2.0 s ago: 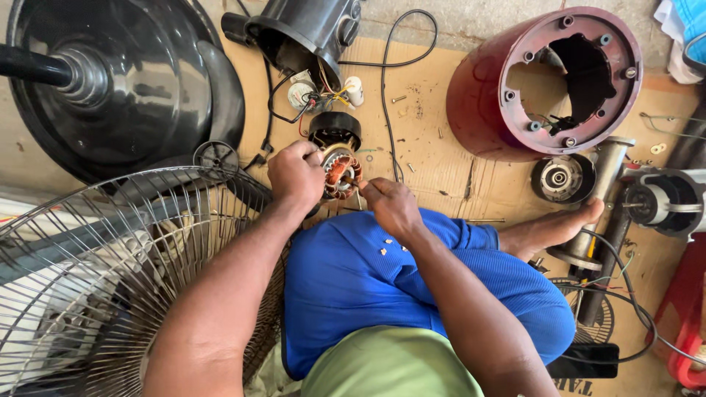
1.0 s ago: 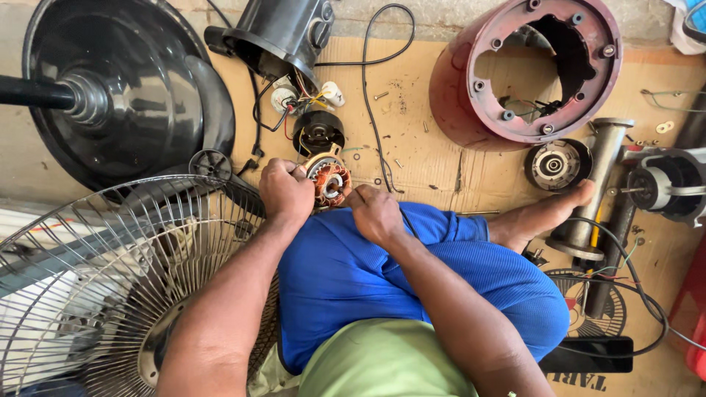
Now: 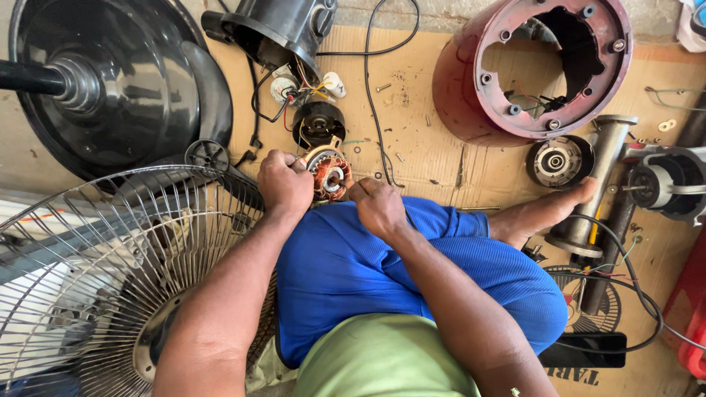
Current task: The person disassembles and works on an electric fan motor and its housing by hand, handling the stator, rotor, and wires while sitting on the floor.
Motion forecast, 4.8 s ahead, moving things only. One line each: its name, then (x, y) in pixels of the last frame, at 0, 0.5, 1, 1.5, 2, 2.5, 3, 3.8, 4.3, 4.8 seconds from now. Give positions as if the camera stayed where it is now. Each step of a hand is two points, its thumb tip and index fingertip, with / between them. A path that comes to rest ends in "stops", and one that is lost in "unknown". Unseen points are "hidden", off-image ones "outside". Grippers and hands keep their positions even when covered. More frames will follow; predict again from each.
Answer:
copper-wound motor stator: (328, 173) (328, 172) (329, 172) (329, 172) (329, 173) (331, 174) (335, 181) stops
left hand: (301, 157)/(292, 159) (301, 160)/(294, 162) (301, 158)/(294, 159) (301, 161)/(295, 161) (301, 161)/(294, 163) (305, 156)/(298, 156) (335, 150)/(307, 162) stops
right hand: (348, 181)/(353, 194) (350, 181)/(354, 194) (351, 180)/(354, 191) (353, 181)/(356, 191) (353, 184)/(355, 193) (354, 187)/(355, 195) (357, 195)/(362, 203) stops

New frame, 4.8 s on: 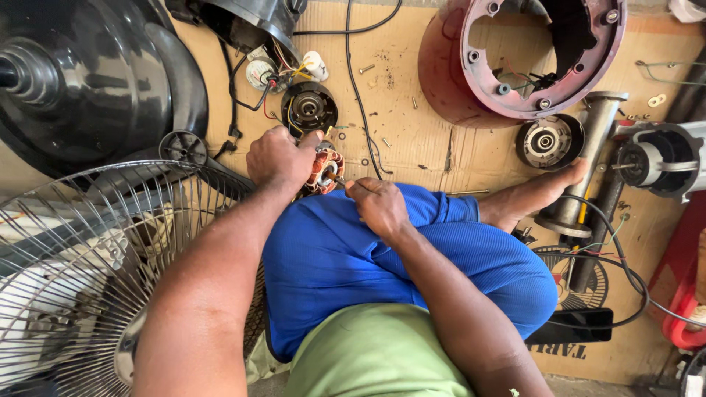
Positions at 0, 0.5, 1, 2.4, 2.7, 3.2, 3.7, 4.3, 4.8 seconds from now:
copper-wound motor stator: (322, 169) (323, 168) (323, 168) (328, 171) (325, 168) (324, 167) (327, 165) (344, 160) (356, 147)
motor rotor with steel shaft: (330, 174) (330, 174) (330, 173) (334, 178) (335, 179) (335, 181) (339, 179) (354, 169) (353, 161)
left hand: (320, 137)/(295, 148) (321, 138)/(295, 150) (320, 136)/(296, 149) (331, 143)/(305, 157) (322, 155)/(306, 159) (316, 165)/(304, 165) (325, 164)/(313, 162) (339, 179)/(333, 148) (345, 167)/(322, 139)
right hand: (348, 184)/(348, 194) (347, 183)/(347, 195) (349, 184)/(348, 194) (346, 192)/(347, 204) (348, 199)/(347, 196) (350, 201)/(349, 193) (353, 197)/(349, 194) (362, 186)/(355, 176) (379, 171)/(377, 169)

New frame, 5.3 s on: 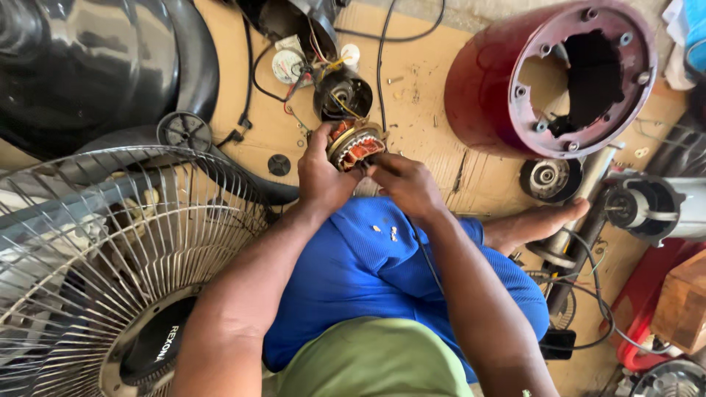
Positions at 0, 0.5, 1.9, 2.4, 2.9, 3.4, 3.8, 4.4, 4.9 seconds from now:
copper-wound motor stator: (355, 147) (350, 161) (343, 146) (340, 147) (344, 151) (345, 153) (348, 151) (353, 158) (359, 155)
motor rotor with steel shaft: (363, 161) (353, 162) (347, 143) (344, 147) (351, 153) (353, 156) (351, 153) (358, 165) (367, 168)
left hand: (366, 165)/(336, 125) (348, 168)/(344, 146) (347, 149)/(313, 138) (350, 152)/(317, 138) (359, 161)/(338, 148) (359, 163)/(333, 144) (359, 153)/(334, 137) (352, 166)/(325, 156) (359, 169)/(343, 153)
right hand: (377, 170)/(374, 158) (357, 151)/(358, 128) (346, 124)/(351, 106) (347, 132)/(352, 109) (360, 135)/(362, 107) (362, 141)/(369, 110) (394, 134)/(403, 125) (370, 157)/(380, 147) (380, 148)/(404, 132)

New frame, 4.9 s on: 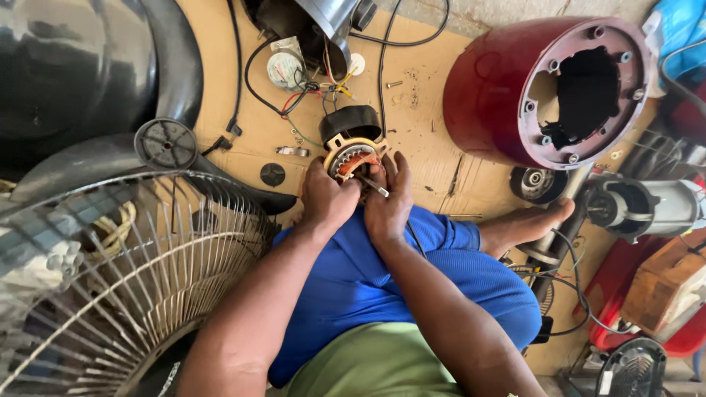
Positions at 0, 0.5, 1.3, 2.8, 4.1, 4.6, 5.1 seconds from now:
copper-wound motor stator: (353, 161) (355, 169) (358, 165) (369, 184) (378, 172) (365, 182) (359, 184)
motor rotor with steel shaft: (362, 174) (365, 181) (367, 175) hidden (387, 190) (375, 201) (371, 199)
left hand: (353, 175)/(335, 157) (358, 185)/(334, 163) (365, 181)/(339, 153) (396, 179)/(360, 164) (396, 142)/(361, 158) (385, 152)/(351, 167) (378, 154)/(351, 171)
right hand: (377, 155)/(400, 138) (380, 162)/(408, 151) (370, 178)/(364, 173) (396, 206)/(398, 214) (397, 171)/(390, 174) (386, 189)/(376, 202) (385, 188)/(371, 196)

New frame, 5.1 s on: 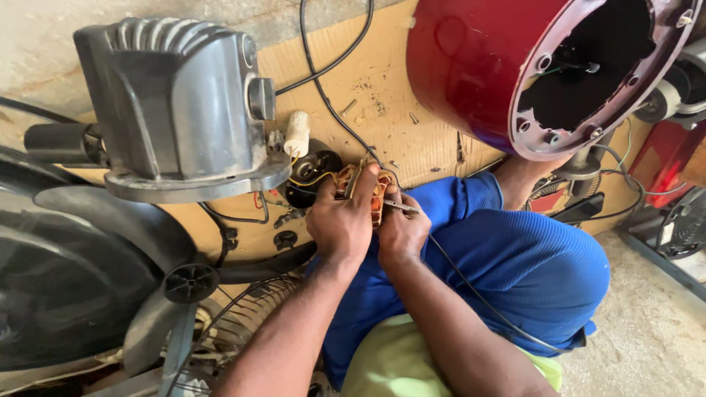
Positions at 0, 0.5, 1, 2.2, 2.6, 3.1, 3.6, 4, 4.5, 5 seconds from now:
copper-wound motor stator: (367, 193) (368, 188) (364, 182) (373, 188) (377, 189) (361, 177) (350, 176) (354, 171) (358, 165) (358, 172)
motor rotor with steel shaft: (386, 203) (385, 193) (380, 188) (392, 198) (397, 201) (377, 177) (374, 177) (372, 178) (377, 170) (366, 153)
left hand: (372, 170)/(353, 186) (370, 157)/(352, 170) (367, 154)/(349, 170) (369, 167)/(360, 164) (371, 167)/(362, 164) (353, 162)/(328, 158) (351, 180)/(297, 157) (360, 176)/(320, 162) (363, 176)/(326, 162) (367, 186)/(310, 164)
right hand: (394, 178)/(383, 186) (394, 182)/(377, 172) (383, 167)/(376, 150) (395, 178)/(388, 157) (398, 182)/(391, 164) (370, 169)/(357, 145) (351, 170)/(345, 142) (363, 164)/(349, 135) (366, 159)/(352, 135) (397, 157)/(387, 144)

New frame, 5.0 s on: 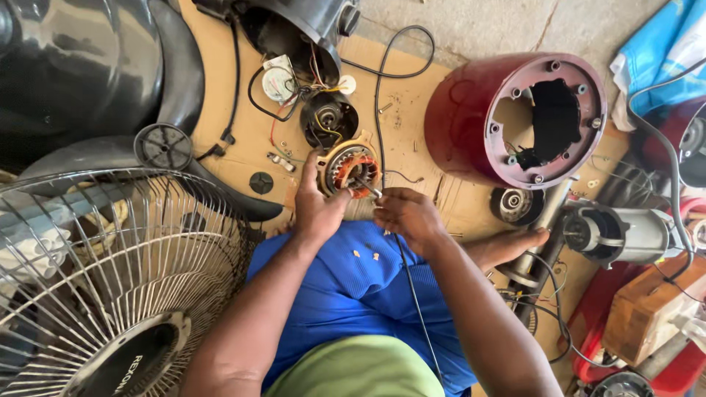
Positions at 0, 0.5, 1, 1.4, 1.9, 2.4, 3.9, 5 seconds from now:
copper-wound motor stator: (351, 171) (352, 183) (355, 184) (354, 180) (353, 182) (352, 185) (351, 185) (350, 179)
motor rotor with steel shaft: (360, 178) (360, 200) (363, 203) (362, 191) (362, 194) (358, 199) (359, 195) (367, 200)
left hand: (351, 185)/(320, 143) (356, 163)/(342, 169) (358, 167)/(353, 177) (356, 156)/(342, 171) (357, 156)/(346, 163) (356, 163)/(348, 161) (352, 163)/(349, 161) (349, 159)/(338, 155)
right hand: (383, 190)/(378, 185) (363, 196)/(352, 196) (366, 204)/(357, 203) (372, 203)/(373, 189) (381, 200)/(373, 206) (361, 201)/(352, 213) (371, 212)/(361, 221) (391, 227)/(380, 235)

